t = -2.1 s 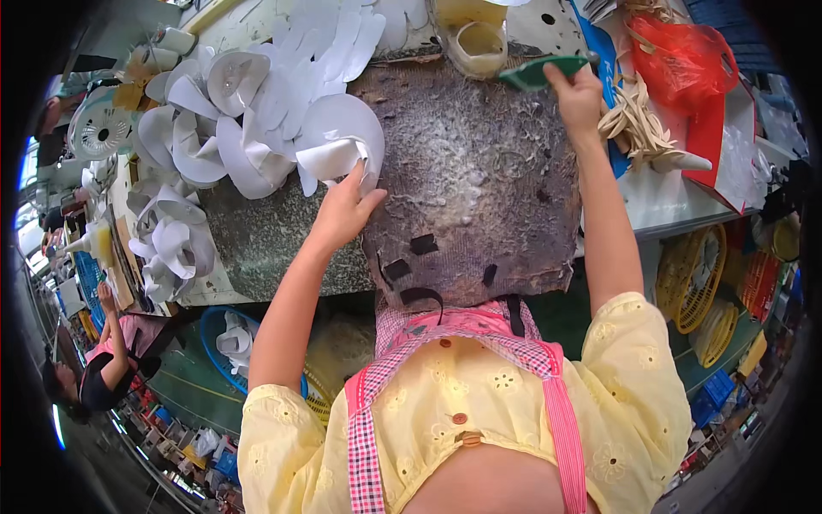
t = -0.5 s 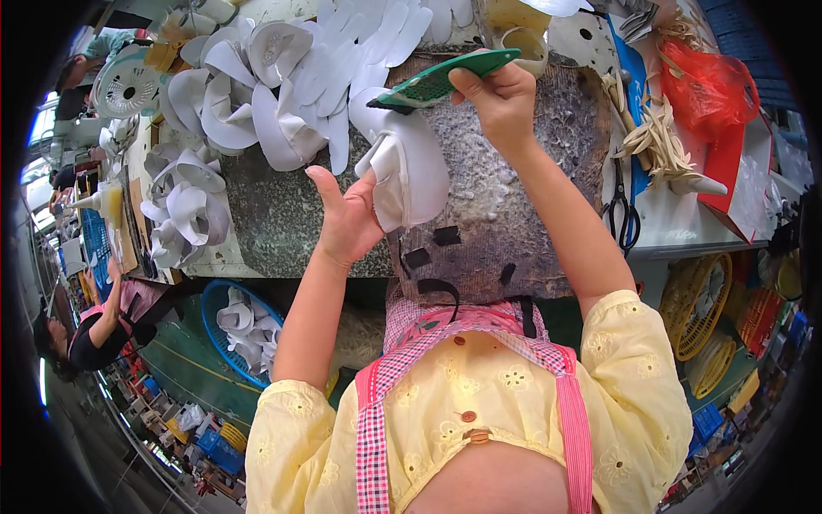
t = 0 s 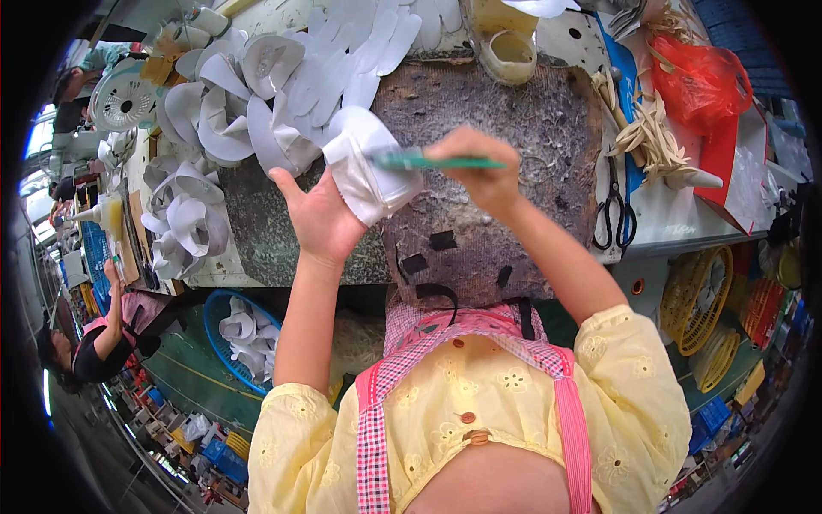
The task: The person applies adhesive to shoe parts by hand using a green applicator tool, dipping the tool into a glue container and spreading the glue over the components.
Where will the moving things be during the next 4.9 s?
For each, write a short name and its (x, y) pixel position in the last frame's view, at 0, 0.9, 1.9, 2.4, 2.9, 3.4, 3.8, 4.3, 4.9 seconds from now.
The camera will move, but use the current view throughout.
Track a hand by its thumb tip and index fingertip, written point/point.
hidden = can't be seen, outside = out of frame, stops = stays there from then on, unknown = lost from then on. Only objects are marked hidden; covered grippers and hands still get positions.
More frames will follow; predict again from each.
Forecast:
green glue brush: (430, 161) (562, 83) (453, 124) (467, 192) (494, 162) (485, 96) (491, 108) (525, 75) (557, 83)
white fabric shoe upper: (370, 164) (379, 146) (428, 177) (407, 165) (397, 156) (377, 148) (374, 153) (372, 175) (369, 168)
left hand: (268, 173)/(360, 135) (410, 183)/(398, 175) (376, 130)/(428, 137) (302, 136)/(403, 128) (280, 157)/(381, 131) (271, 186)/(361, 124) (271, 169)/(357, 135) (284, 147)/(365, 141) (394, 158)/(371, 174)
right hand: (441, 162)/(434, 155) (572, 74)/(569, 79) (460, 125)/(462, 117) (471, 184)/(464, 179) (502, 157)/(496, 156) (498, 82)/(492, 83) (505, 97)/(497, 98) (523, 78)/(523, 75) (567, 76)/(568, 77)

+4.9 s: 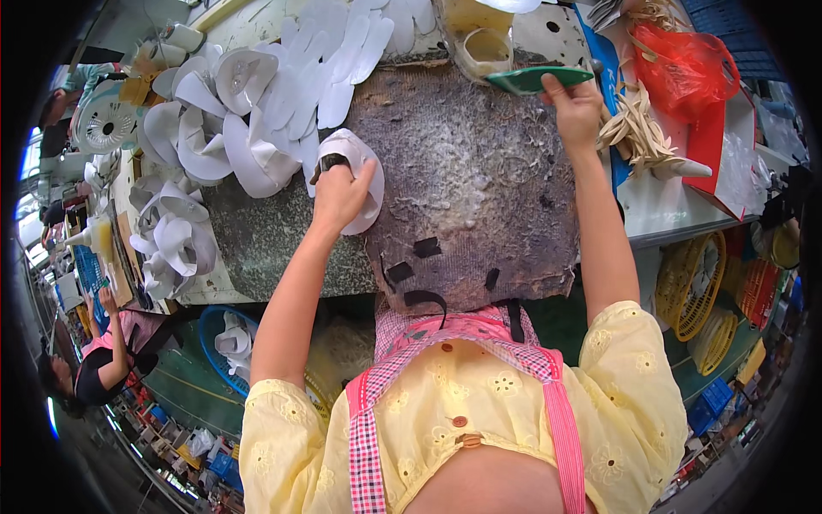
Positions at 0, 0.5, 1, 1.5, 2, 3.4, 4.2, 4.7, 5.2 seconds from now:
green glue brush: (537, 80) (414, 122) (411, 186) (426, 107) (404, 165) (402, 180) (497, 46) (539, 84) (405, 145)
white fabric shoe upper: (349, 177) (375, 189) (369, 184) (379, 180) (337, 177) hidden hidden hidden hidden
white fabric shoe upper: (203, 149) (203, 149) (203, 149) (203, 149) (203, 149) (208, 163) (355, 172) (345, 170) (360, 175)
left hand: (374, 165)/(353, 183) (321, 155)/(365, 151) (301, 157)/(357, 144) (305, 155)/(363, 139) (269, 175)/(327, 149) (199, 147)/(207, 130) (365, 219)/(370, 191) (398, 164)/(358, 153) (352, 182)/(355, 178)
right hand: (547, 71)/(548, 73) (421, 120)/(418, 118) (419, 174)/(413, 173) (432, 110)/(426, 100) (406, 167)/(397, 159) (414, 163)/(418, 168) (500, 38)/(507, 33) (544, 77)/(547, 78) (408, 138)/(406, 138)

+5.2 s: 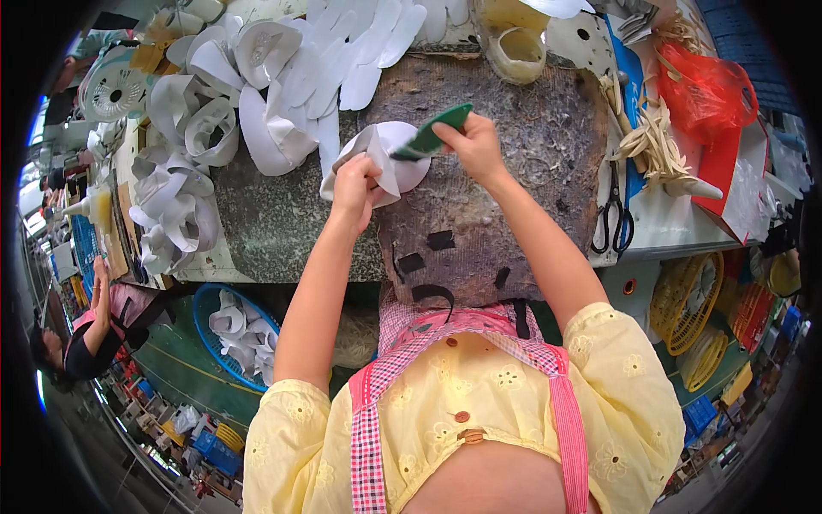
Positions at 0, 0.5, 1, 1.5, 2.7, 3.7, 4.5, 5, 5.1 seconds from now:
green glue brush: (432, 134) (435, 116) (547, 49) (553, 91) (417, 142) (538, 46) (529, 45) (513, 77) (505, 60)
white fabric shoe upper: (383, 159) (386, 155) (385, 152) (375, 157) (380, 145) (359, 151) (381, 160) (388, 158) (391, 156)
left hand: (373, 166)/(376, 161) (372, 151)/(384, 147) (416, 164)/(383, 166) (363, 158)/(368, 161) (350, 145)/(374, 132) (376, 183)/(353, 169) (398, 187)/(390, 173) (408, 189)/(395, 176) (406, 185)/(394, 178)
right hand: (435, 127)/(433, 127) (441, 115)/(437, 110) (545, 44)/(555, 51) (563, 84)/(564, 86) (414, 137)/(411, 134) (551, 37)/(562, 38) (534, 47)/(534, 43) (524, 74)/(527, 66) (507, 62)/(510, 53)

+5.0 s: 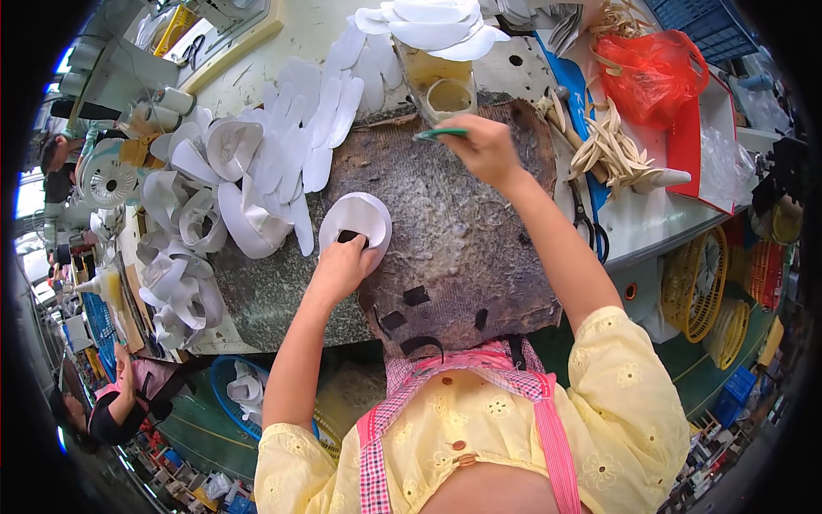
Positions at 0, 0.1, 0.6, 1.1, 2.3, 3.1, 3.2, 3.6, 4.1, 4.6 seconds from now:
green glue brush: (441, 132) (431, 118) (462, 156) (390, 223) (394, 170) (356, 173) (372, 182) (407, 229) (475, 76) (515, 125)
white fabric shoe upper: (356, 229) (358, 226) (358, 222) (355, 221) (351, 230) (346, 233) (343, 232) (337, 236) (332, 224) (349, 231)
left hand: (376, 256)/(363, 245) (373, 252)/(363, 247) (340, 226)/(356, 214) (285, 220)/(368, 201) (273, 241)/(360, 213) (280, 246)/(354, 215) (274, 245)/(351, 214) (259, 242)/(331, 207) (287, 212)/(329, 216) (339, 297)/(331, 265)
right hand: (449, 126)/(452, 117) (433, 118)/(434, 109) (477, 136)/(471, 137) (398, 210)/(395, 204) (395, 169)/(390, 162) (358, 176)/(352, 172) (372, 181)/(368, 179) (413, 226)/(410, 223) (478, 71)/(487, 73) (525, 114)/(523, 115)

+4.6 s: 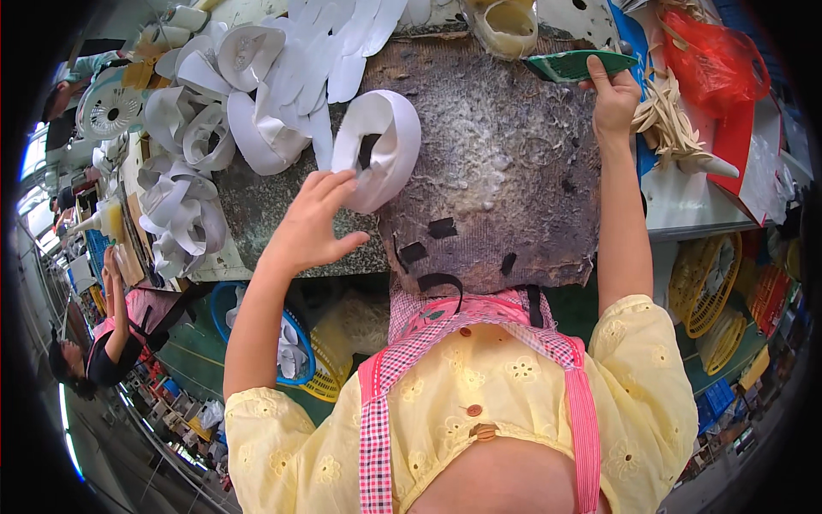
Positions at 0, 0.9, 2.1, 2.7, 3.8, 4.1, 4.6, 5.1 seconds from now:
green glue brush: (578, 66) (454, 146) (481, 104) (458, 105) (578, 33) (455, 101) (490, 89) (441, 110)
white fabric shoe upper: (376, 149) (387, 193) (383, 172) (364, 162) (376, 159) (372, 151) (371, 161) (370, 171)
left hand: (357, 223)/(352, 186) (381, 184)/(387, 156) (269, 197)/(371, 149) (289, 247)/(359, 157) (285, 200)/(363, 143) (280, 201)/(365, 147) unknown
right hand: (591, 57)/(588, 58) (463, 133)/(461, 134) (495, 97)/(494, 98) (484, 80)/(476, 89) (578, 28)/(578, 27) (466, 101)/(464, 91) (485, 87)/(476, 77) (456, 115)/(451, 105)

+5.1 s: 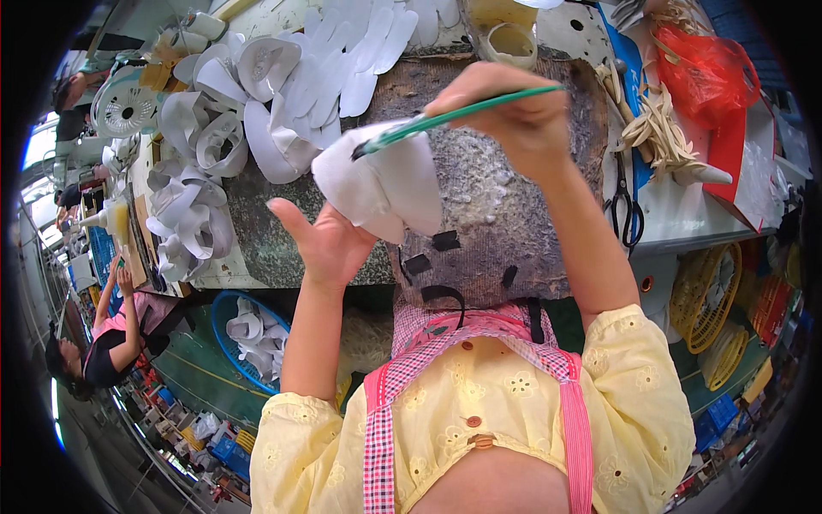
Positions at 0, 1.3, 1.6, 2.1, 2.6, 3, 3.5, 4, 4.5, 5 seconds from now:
green glue brush: (450, 118) (415, 155) (410, 145) (450, 149) (437, 146) (444, 166) (447, 161) (465, 143) (415, 162) (436, 158)
white fabric shoe upper: (381, 177) (387, 183) (384, 175) (374, 167) (377, 165) (376, 174) (344, 175) (123, 248) hidden hidden
white fabric shoe upper: (221, 145) (221, 145) (221, 145) (221, 145) (221, 145) (221, 145) (221, 145) (221, 145) (216, 149) (243, 179)
left hand: (256, 206)/(363, 151) (258, 171)/(371, 127) (259, 166)/(366, 124) (342, 154)/(372, 159) (381, 167)/(391, 183) (359, 167)/(382, 159) (321, 172)/(349, 167) (120, 241)/(134, 244) (233, 156)/(224, 145) (201, 215)/(215, 174)
right hand: (462, 123)/(459, 113) (424, 155)/(420, 142) (420, 159)/(411, 142) (451, 147)/(454, 145) (446, 141)/(443, 139) (445, 170)/(439, 159) (457, 162)/(457, 154) (478, 137)/(476, 132) (429, 150)/(430, 145) (463, 136)/(451, 136)

